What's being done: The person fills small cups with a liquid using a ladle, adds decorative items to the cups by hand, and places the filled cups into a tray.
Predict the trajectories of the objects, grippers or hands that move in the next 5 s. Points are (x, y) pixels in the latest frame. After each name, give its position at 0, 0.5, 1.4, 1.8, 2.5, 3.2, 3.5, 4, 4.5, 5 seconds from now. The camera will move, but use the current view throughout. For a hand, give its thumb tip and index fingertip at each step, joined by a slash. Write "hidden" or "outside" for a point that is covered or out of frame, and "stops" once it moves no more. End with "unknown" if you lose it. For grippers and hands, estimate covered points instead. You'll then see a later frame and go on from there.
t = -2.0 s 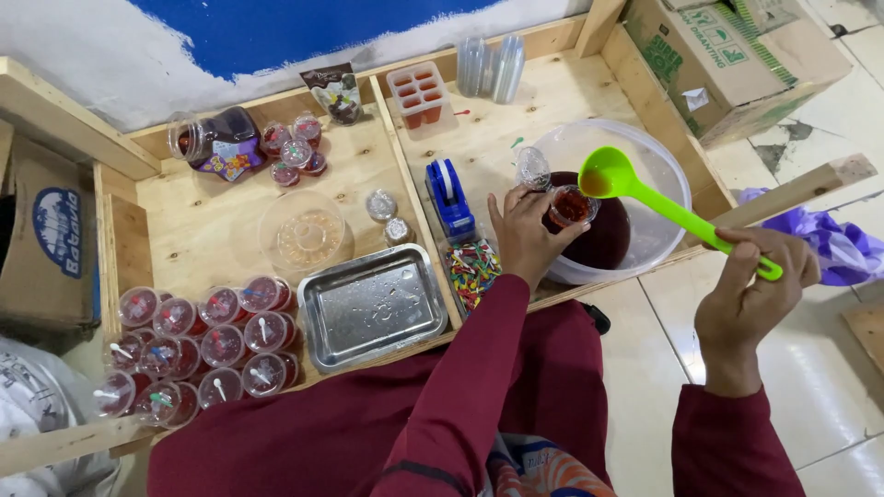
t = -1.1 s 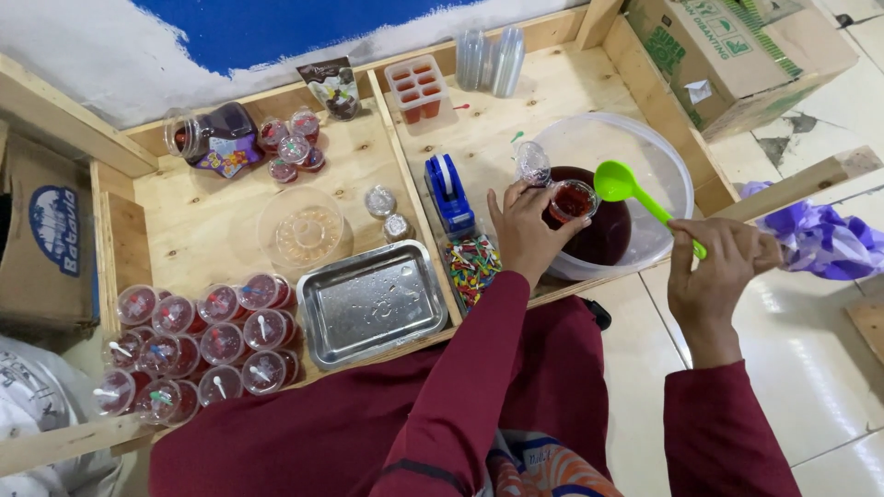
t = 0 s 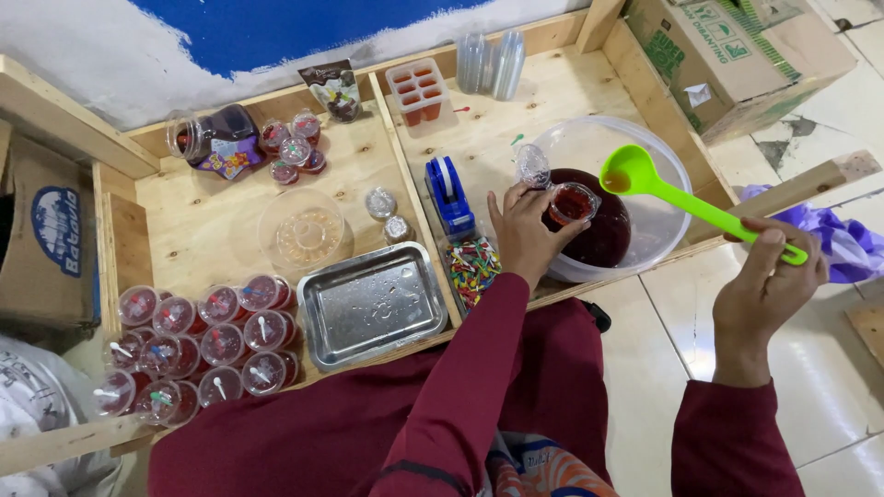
green plastic ladle: (682, 200) (643, 208) (684, 236) (668, 251) (394, 342) (324, 339) (308, 318) stops
small clear lidded cup of red liquid: (570, 206) (571, 205) (573, 205) (555, 197) (367, 298) (367, 317) (368, 316) (372, 311) (380, 314) (385, 313)
left hand: (590, 222)/(565, 193) (588, 223)/(564, 191) (589, 224)/(565, 194) (570, 221)/(538, 181) (387, 318)/(354, 291) (384, 332)/(356, 302) (385, 331)/(358, 300) (382, 326)/(358, 298) (317, 311)/(339, 300) (382, 322)/(365, 306)
right hand: (781, 232)/(747, 228) (710, 275)/(687, 266) (730, 294)/(702, 288) (737, 295)/(719, 282) (489, 326)/(485, 323) (416, 316)/(412, 301) (388, 303)/(383, 295) (386, 300)/(384, 294) (393, 303)/(391, 297) (399, 306)/(396, 299)

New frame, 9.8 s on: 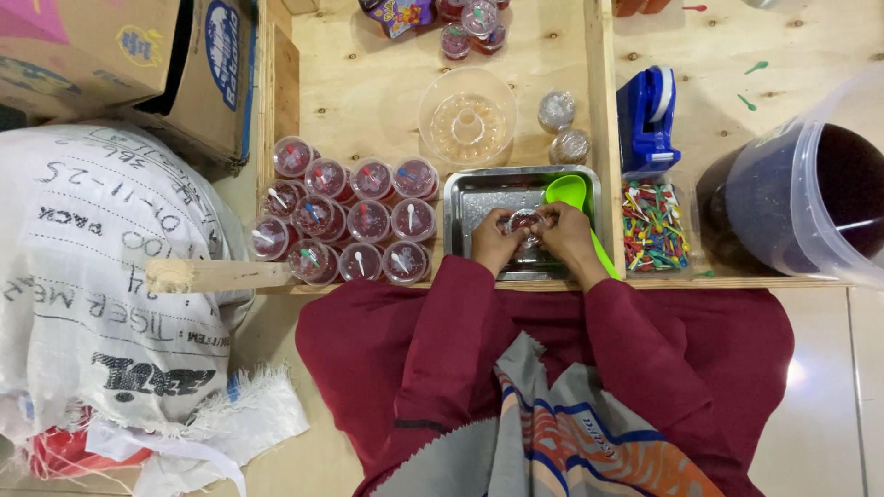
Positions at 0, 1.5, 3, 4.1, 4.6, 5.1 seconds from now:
piece of clear tape: hidden hidden hidden (642, 173) (635, 195) (567, 222)
left hand: (527, 232)/(515, 217) (524, 230)/(515, 217) (631, 202)/(640, 166) (629, 197)/(654, 162) (637, 203)/(629, 192) (570, 229)/(563, 221)
right hand: (535, 228)/(538, 215) (541, 219)/(540, 212) (660, 143)/(664, 146) (645, 174)/(640, 177) (644, 195)/(640, 196) (579, 221)/(574, 220)

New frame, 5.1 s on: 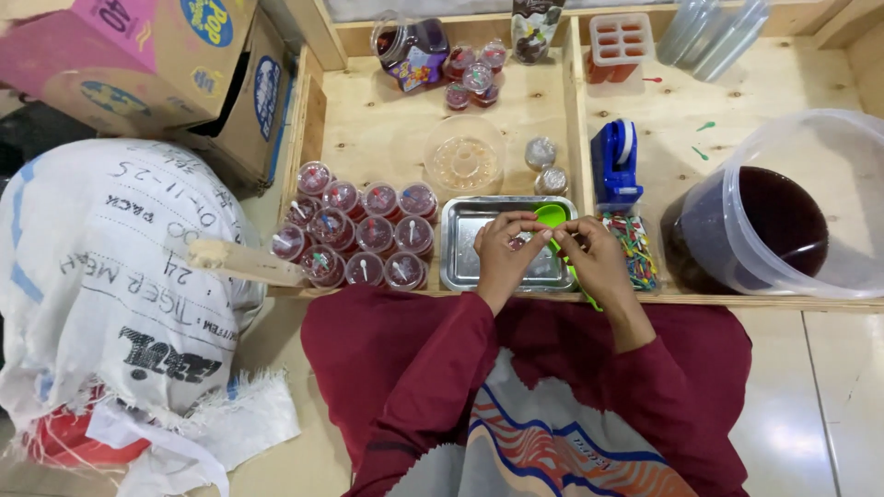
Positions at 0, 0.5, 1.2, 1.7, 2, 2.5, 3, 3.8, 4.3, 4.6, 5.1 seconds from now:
tiny yellow spoon: hidden hidden hidden hidden hidden hidden (572, 232) (514, 245) (509, 242) (513, 245) (518, 250)
piece of clear tape: (550, 231) (528, 246) (517, 255) (513, 254) (511, 253) (506, 250) (496, 246) (492, 242) (494, 242) (507, 246) (518, 250)
left hand: (552, 234)/(546, 229) (525, 246)/(521, 242) (519, 254)/(516, 252) (514, 254)/(512, 253) (514, 254)/(512, 252) (509, 252)/(508, 249) (497, 245)/(497, 243) (492, 241)/(493, 240) (494, 242)/(495, 241) (502, 244)/(503, 243) (511, 246)/(503, 238)
right hand: (560, 231)/(557, 231) (537, 250)/(538, 247) (623, 247)/(630, 242) (632, 257)/(637, 250) (626, 259)/(636, 252) (642, 249)/(642, 246) (584, 237)/(582, 231) (521, 242)/(519, 241) (522, 223)/(521, 223) (514, 245)/(515, 241) (525, 252)/(527, 255)

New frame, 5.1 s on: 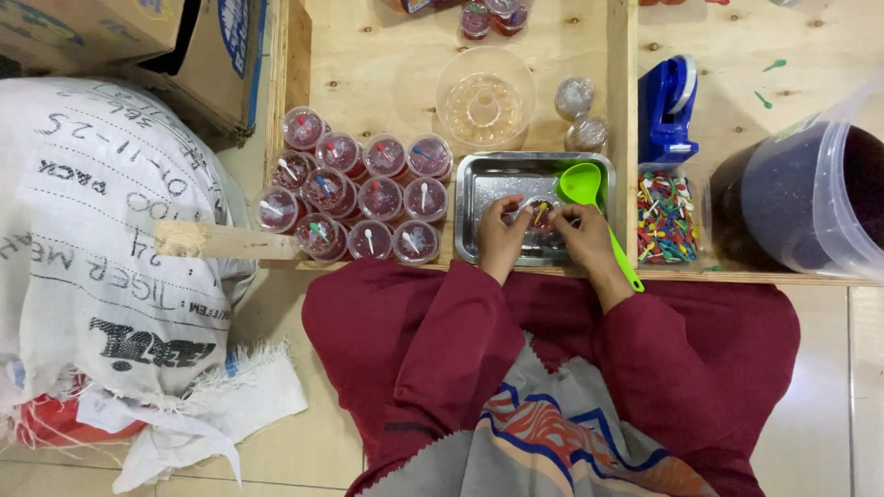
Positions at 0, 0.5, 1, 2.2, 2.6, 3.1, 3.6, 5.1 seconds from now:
small clear lidded cup of red liquid: (540, 218) (540, 217) (541, 215) (541, 216) (540, 217) (543, 217) (493, 196) (353, 238)
tiny yellow spoon: (540, 214) (541, 212) (542, 211) (541, 212) (540, 213) (541, 210) (493, 193) (350, 238)
left hand: (533, 210)/(523, 199) (535, 212)/(526, 200) (541, 214)/(528, 203) (534, 210)/(528, 206) (538, 218)/(528, 207) (526, 209)/(523, 203) (473, 237)/(456, 206) (377, 278)/(348, 260)
right hand: (547, 216)/(548, 219) (543, 215)/(543, 220) (546, 219)/(546, 220) (551, 210)/(557, 204) (542, 219)/(555, 207) (552, 207)/(555, 201) (506, 187)/(507, 179) (369, 228)/(366, 217)

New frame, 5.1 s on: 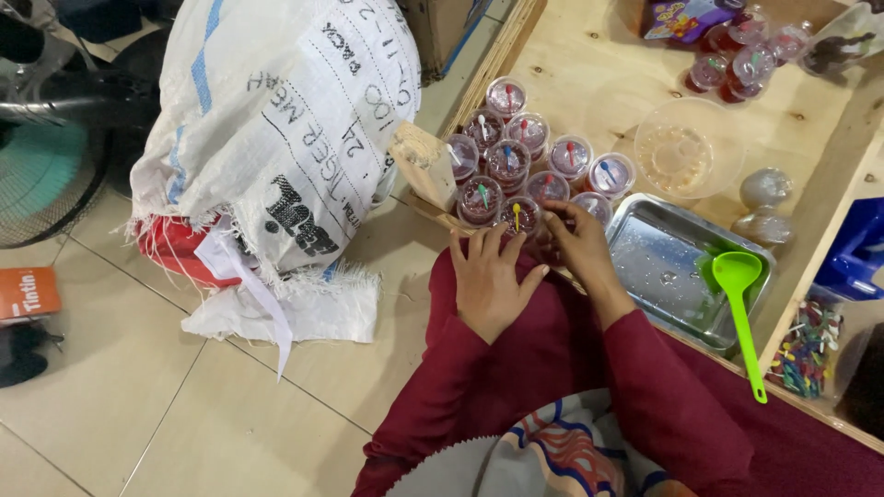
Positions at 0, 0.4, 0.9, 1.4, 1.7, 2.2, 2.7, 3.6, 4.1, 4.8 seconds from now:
empty clear cup with hinged lid: (764, 229) (764, 229) (757, 229) (743, 228) (743, 230) (746, 229) (796, 225) (718, 327) (700, 318) (703, 293)
left hand: (545, 267)/(521, 237) (638, 292)/(647, 262) (741, 280)/(751, 225) (756, 266)/(760, 205) (744, 268)/(754, 205) (743, 270)/(745, 218) (755, 257)/(764, 211) (754, 316)/(743, 305) (738, 327)/(725, 298) (730, 286)/(717, 269)
right hand: (544, 217)/(541, 206) (651, 252)/(651, 238) (776, 248)/(798, 227) (753, 239)/(773, 214) (755, 241)/(775, 214) (765, 241)/(784, 211) (829, 246)/(864, 211) (758, 360)/(787, 324) (732, 348)/(756, 316) (736, 309)/(753, 284)

